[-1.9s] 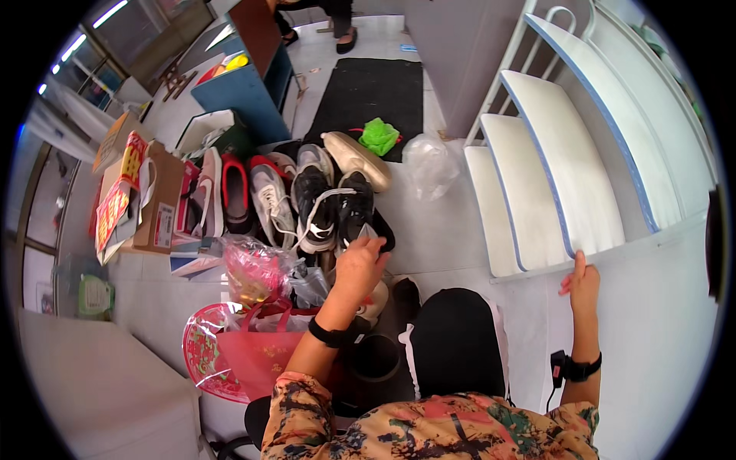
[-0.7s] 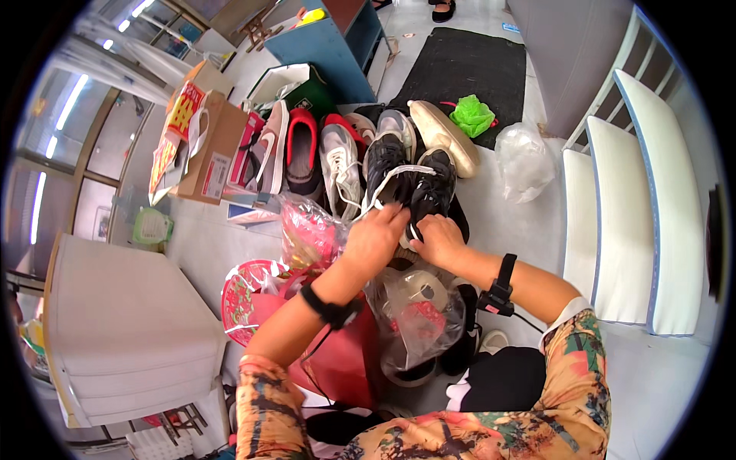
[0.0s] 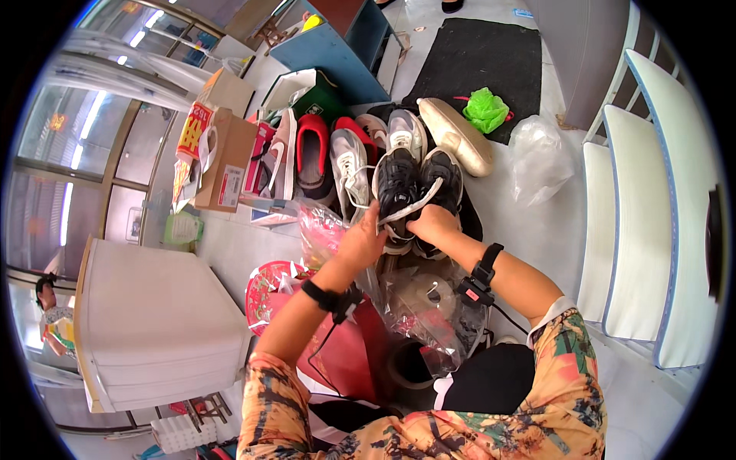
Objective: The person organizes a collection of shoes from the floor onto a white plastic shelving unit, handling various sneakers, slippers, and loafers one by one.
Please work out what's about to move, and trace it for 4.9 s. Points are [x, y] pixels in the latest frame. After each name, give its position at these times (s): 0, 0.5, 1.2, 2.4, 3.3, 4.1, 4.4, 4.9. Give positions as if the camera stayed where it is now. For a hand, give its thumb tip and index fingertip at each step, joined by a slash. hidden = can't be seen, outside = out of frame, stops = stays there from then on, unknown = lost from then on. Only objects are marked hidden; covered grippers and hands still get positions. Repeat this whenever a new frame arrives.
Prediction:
pair of black sneakers: [417, 193] [433, 205] [436, 217] [482, 152] [498, 110] [607, 151] stops
brown slipper: hidden [337, 248] [337, 248] [337, 248] [337, 248] [337, 248] [337, 248] [439, 194]
brown slipper: hidden [302, 264] [302, 264] [302, 264] [302, 264] [302, 264] [398, 179] [406, 186]
clear zip bag with red label: [430, 313] [430, 313] [430, 313] [430, 313] [430, 313] [430, 313] [436, 296] [443, 301]
flat white strap: [413, 207] [310, 255] [240, 283] [245, 304] [245, 303] [325, 210] [325, 210] hidden
left hand: [383, 231]/[375, 204] [286, 263]/[287, 271] [225, 287]/[228, 295] [222, 330]/[227, 334] [227, 324]/[231, 331] [301, 242]/[303, 238] [399, 209]/[397, 201] [398, 206]/[392, 194]
right hand: [408, 226]/[425, 224] [450, 247]/[447, 242] [449, 231]/[453, 242] [489, 154]/[490, 164] [505, 125]/[528, 119] [437, 192]/[449, 166] [429, 231]/[423, 221] [446, 216]/[454, 212]

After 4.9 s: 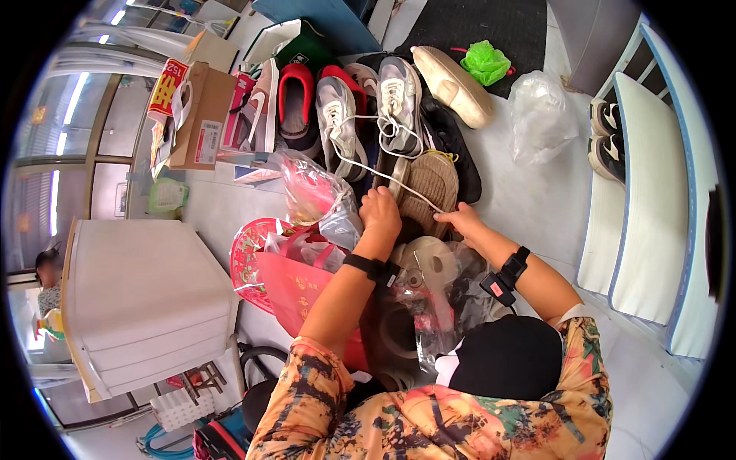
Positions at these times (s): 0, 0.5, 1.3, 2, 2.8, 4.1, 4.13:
brown slipper: [429, 193] [423, 170] [387, 231] [471, 210] [485, 178] [486, 165] [486, 165]
brown slipper: [396, 186] [366, 144] [364, 196] [470, 186] [484, 155] [489, 144] [489, 144]
clear zip bag with red label: [435, 301] [435, 301] [435, 301] [435, 301] [370, 320] [379, 316] [379, 316]
left hand: [389, 206]/[382, 195] [354, 169]/[342, 151] [357, 207]/[352, 172] [399, 232]/[388, 201] [353, 257]/[350, 243] [282, 250]/[258, 245] [278, 250]/[255, 246]
right hand: [437, 215]/[446, 210] [439, 173]/[444, 162] [379, 207]/[376, 190] [509, 197]/[505, 190] [524, 175]/[527, 175] [377, 211]/[373, 201] [366, 217]/[361, 207]

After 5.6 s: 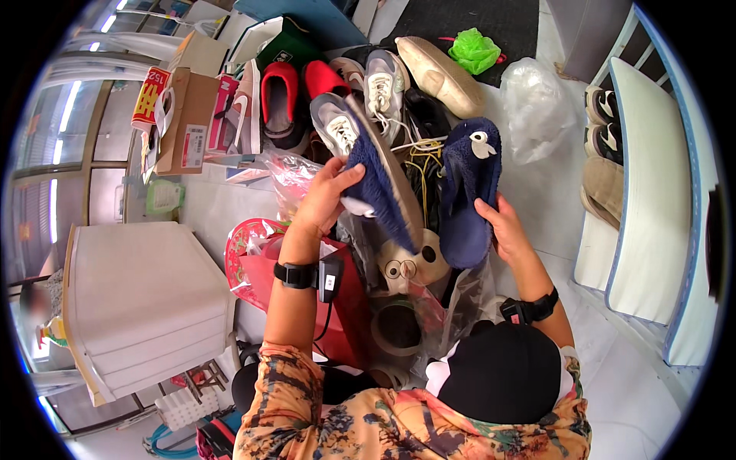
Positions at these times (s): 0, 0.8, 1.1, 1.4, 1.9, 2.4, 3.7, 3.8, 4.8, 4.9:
navy fuzzy slipper: [469, 190] [476, 164] [478, 163] [480, 162] [494, 156] [485, 139] [444, 162] [443, 161] [598, 207] [605, 200]
navy fuzzy slipper: [381, 182] [436, 260] [434, 242] [442, 244] [492, 232] [491, 221] [473, 235] [471, 236] [595, 186] [601, 178]
left hand: [362, 167]/[362, 155] [432, 238]/[441, 225] [438, 217]/[443, 208] [459, 211]/[463, 200] [500, 173]/[495, 158] [482, 167]/[486, 159] [408, 159]/[455, 160] [406, 161]/[449, 160] [521, 199]/[518, 204] [518, 205]/[515, 210]
right hand: [477, 200]/[475, 189] [479, 186]/[489, 175] [494, 183]/[497, 182] [495, 183]/[499, 181] [508, 243]/[505, 229] [502, 224]/[504, 208] [490, 207]/[490, 190] [483, 209]/[482, 195] [613, 202]/[619, 197] [618, 190]/[624, 190]

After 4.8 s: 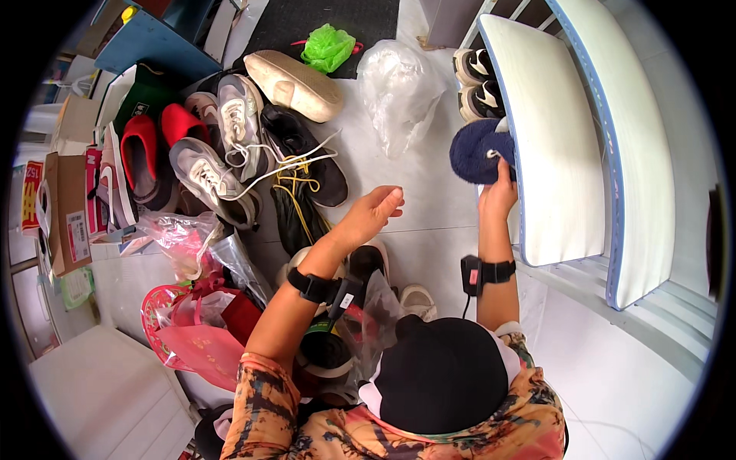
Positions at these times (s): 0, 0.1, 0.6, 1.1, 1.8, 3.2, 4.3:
navy fuzzy slipper: [489, 170] [495, 160] [504, 143] [498, 144] stops
navy fuzzy slipper: [481, 149] [486, 139] [497, 127] stops
grey sneaker with white laces: [214, 182] [214, 182] [214, 182] [214, 182] [209, 175] [446, 222] [487, 205]
left hand: [399, 190]/[400, 193] [399, 196]/[399, 199] [374, 231]/[371, 224] [330, 226]/[327, 218] [206, 185]/[210, 182] [419, 278]/[428, 270] [471, 268]/[470, 246]
right hand: [505, 158]/[511, 151] [508, 145]/[515, 142] [516, 135]/[519, 135] [513, 137]/[521, 138] [424, 205]/[427, 187] [413, 267]/[407, 239] [480, 278]/[481, 274]

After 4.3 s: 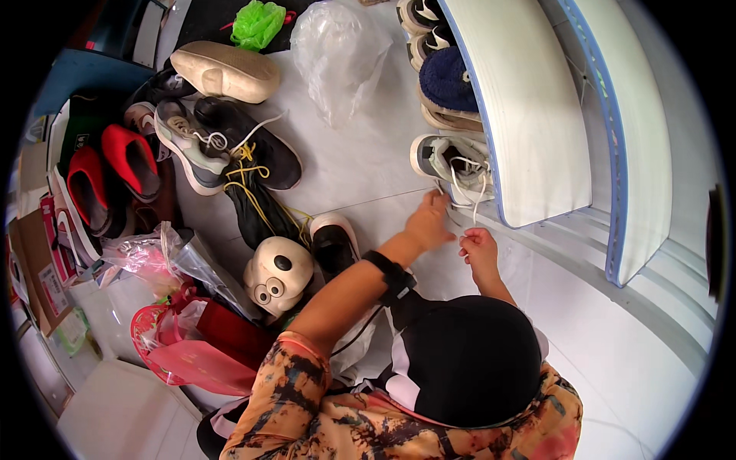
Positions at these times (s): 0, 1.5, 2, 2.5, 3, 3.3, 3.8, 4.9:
grey sneaker with white laces: [457, 164] [457, 164] [475, 178] [476, 188] stops
grey sneaker with white laces: [192, 146] [192, 146] [192, 146] [192, 146] [174, 143] [185, 182] [281, 238] [419, 219]
left hand: [451, 229]/[446, 206] [456, 198]/[467, 175] [457, 197]/[448, 175] [313, 139]/[305, 125] [200, 188]/[193, 174] [189, 242]/[170, 220] [255, 318]/[238, 303] [401, 255]/[405, 206]
right hand: [462, 239]/[462, 234] [501, 198]/[498, 190] [516, 207]/[520, 196] [504, 215]/[506, 203] [499, 229]/[502, 222] [441, 268]/[438, 252] [403, 195]/[400, 174] [439, 229]/[423, 208]

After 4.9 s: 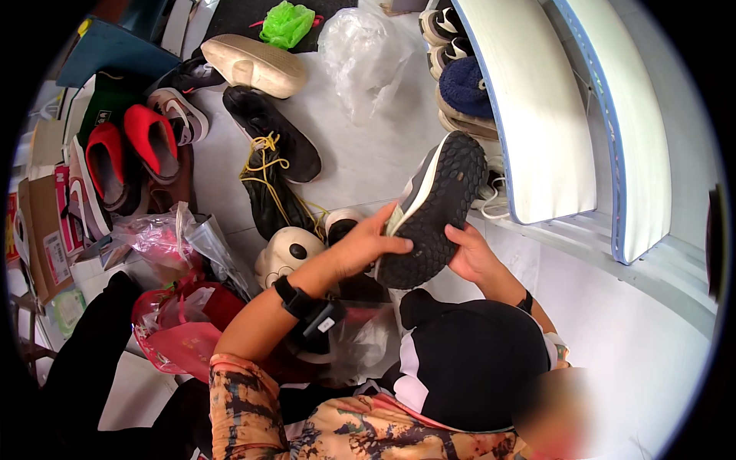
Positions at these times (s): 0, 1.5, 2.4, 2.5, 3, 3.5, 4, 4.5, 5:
grey sneaker with white laces: [430, 210] [487, 150] [477, 147] stops
pair of red slippers: [132, 155] [132, 155] [132, 155] [132, 155] [132, 155] [142, 144] [299, 184] [429, 37] [504, 20]
left hand: [412, 246]/[416, 203] [469, 174]/[483, 126] [314, 173]/[308, 153] [275, 187]/[266, 168] [155, 157]/[131, 149] [125, 173]/[123, 174] [271, 224]/[251, 193] [411, 45]/[428, 1] [486, 30]/outside
right hand: [448, 224]/[433, 207] [487, 195]/[503, 172] [409, 210]/[401, 190] [379, 192]/[370, 172] [350, 189]/[341, 179] [356, 199]/[347, 187] [365, 229]/[336, 205] [405, 212]/[389, 200] [432, 205]/[418, 196]

